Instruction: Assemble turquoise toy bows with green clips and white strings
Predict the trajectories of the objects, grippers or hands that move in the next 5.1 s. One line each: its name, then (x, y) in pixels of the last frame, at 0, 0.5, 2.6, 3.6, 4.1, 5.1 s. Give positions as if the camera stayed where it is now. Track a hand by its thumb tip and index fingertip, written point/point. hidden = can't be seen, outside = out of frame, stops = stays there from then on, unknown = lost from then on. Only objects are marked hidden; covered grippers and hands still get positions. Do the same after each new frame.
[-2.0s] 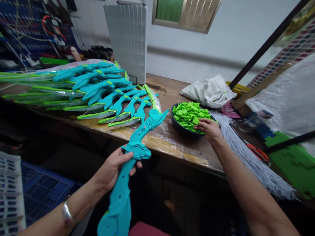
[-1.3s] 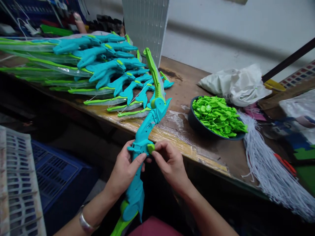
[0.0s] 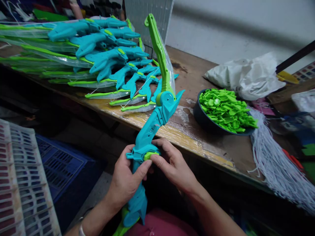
turquoise toy bow: (142, 152) (145, 151) (143, 145) (146, 173) (143, 184) (153, 177)
green plastic clip: hidden hidden (234, 125) (160, 176) (150, 188) hidden
left hand: (152, 159)/(142, 152) (154, 159)/(145, 151) (150, 146)/(157, 144) (147, 180)/(153, 185) (155, 196)/(156, 193) (148, 202)/(140, 202)
right hand: (150, 155)/(150, 146) (153, 154)/(154, 146) (233, 121)/(235, 123) (164, 175)/(156, 176) (146, 185)/(144, 187) (145, 201)/(142, 189)

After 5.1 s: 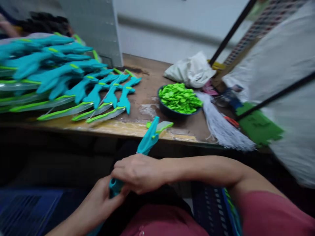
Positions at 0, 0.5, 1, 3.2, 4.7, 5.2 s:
turquoise toy bow: (129, 169) (130, 165) (130, 161) hidden (132, 175) (143, 175)
green plastic clip: hidden hidden (131, 166) hidden (131, 182) (144, 181)
white string: hidden hidden (214, 134) (174, 146) (146, 161) (139, 154)
right hand: (123, 190)/(119, 182) (184, 151)/(181, 148) (210, 138)/(209, 143) (176, 131)/(173, 131) (179, 129)/(176, 129) unknown

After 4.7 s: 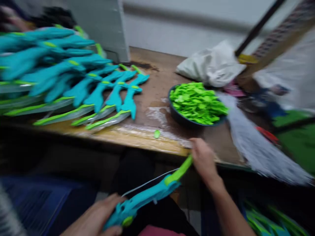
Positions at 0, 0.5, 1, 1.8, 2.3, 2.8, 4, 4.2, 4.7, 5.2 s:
turquoise toy bow: (131, 208) (146, 200) (132, 227) hidden hidden hidden hidden hidden hidden outside
green plastic clip: (127, 222) (146, 209) hidden hidden hidden hidden hidden hidden hidden hidden
white string: (150, 181) (141, 178) (125, 173) outside outside outside outside outside outside (88, 233)
left hand: (127, 194)/(125, 182) outside outside unknown

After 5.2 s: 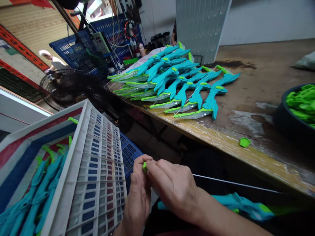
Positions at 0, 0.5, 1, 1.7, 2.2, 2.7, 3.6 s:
turquoise toy bow: (219, 202) (193, 204) (230, 195) (237, 198) (237, 198) (233, 194) (236, 192)
white string: (217, 180) (227, 177) (219, 171) (222, 175) (225, 177) (220, 169) (220, 166)
left hand: (133, 170)/(148, 159) (151, 158)/(153, 157) (155, 158)/(157, 162) (155, 153)/(156, 161) (159, 155)/(158, 161) (162, 154)/(160, 166) (163, 150)/(161, 164)
right hand: (153, 176)/(147, 167) (176, 150)/(171, 155) (156, 154)/(160, 160) (164, 159)/(160, 162) (165, 151)/(165, 157) (166, 157)/(164, 162) (166, 155)/(166, 161)

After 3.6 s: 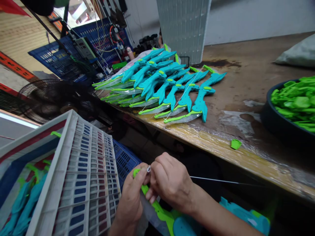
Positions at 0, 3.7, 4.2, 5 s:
green plastic clip: (236, 144) hidden hidden (211, 174)
turquoise toy bow: hidden hidden outside (175, 135)

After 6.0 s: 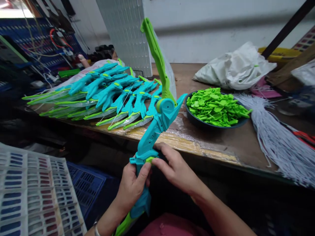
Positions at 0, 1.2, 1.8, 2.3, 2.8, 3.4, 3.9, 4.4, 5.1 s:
turquoise toy bow: (145, 157) (130, 146) (132, 148) (140, 156) (140, 162) (140, 162) (140, 162) (140, 164) (137, 171)
green plastic clip: hidden hidden (189, 123) (144, 158) (145, 165) (144, 166) (144, 165) (143, 168) (139, 175)
left hand: (152, 161)/(151, 175) (128, 141)/(136, 150) (126, 152)/(147, 158) (141, 164)/(146, 164) (143, 170)/(149, 172) (142, 169)/(146, 172) (143, 169)/(144, 174) (145, 169)/(146, 173) (141, 176)/(143, 184)
right hand: (153, 158)/(151, 149) (213, 110)/(216, 107) (195, 123)/(194, 117) (145, 162)/(150, 162) (144, 166)/(151, 170) (146, 171)/(143, 163) (147, 172)/(143, 163) (145, 175)/(148, 155) (139, 186)/(147, 156)

